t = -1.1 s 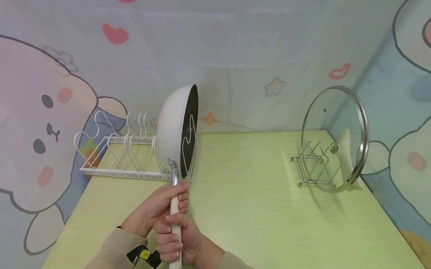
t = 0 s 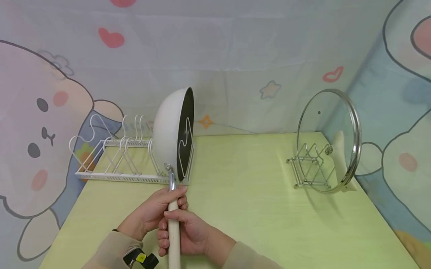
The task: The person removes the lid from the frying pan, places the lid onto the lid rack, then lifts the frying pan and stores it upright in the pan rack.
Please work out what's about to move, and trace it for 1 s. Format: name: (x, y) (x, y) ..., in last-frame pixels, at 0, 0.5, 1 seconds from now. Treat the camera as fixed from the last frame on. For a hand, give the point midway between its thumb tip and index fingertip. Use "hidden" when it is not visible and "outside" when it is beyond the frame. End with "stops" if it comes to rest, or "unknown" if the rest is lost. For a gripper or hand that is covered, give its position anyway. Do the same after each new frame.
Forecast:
right hand: (167, 215) (175, 208) (200, 196)

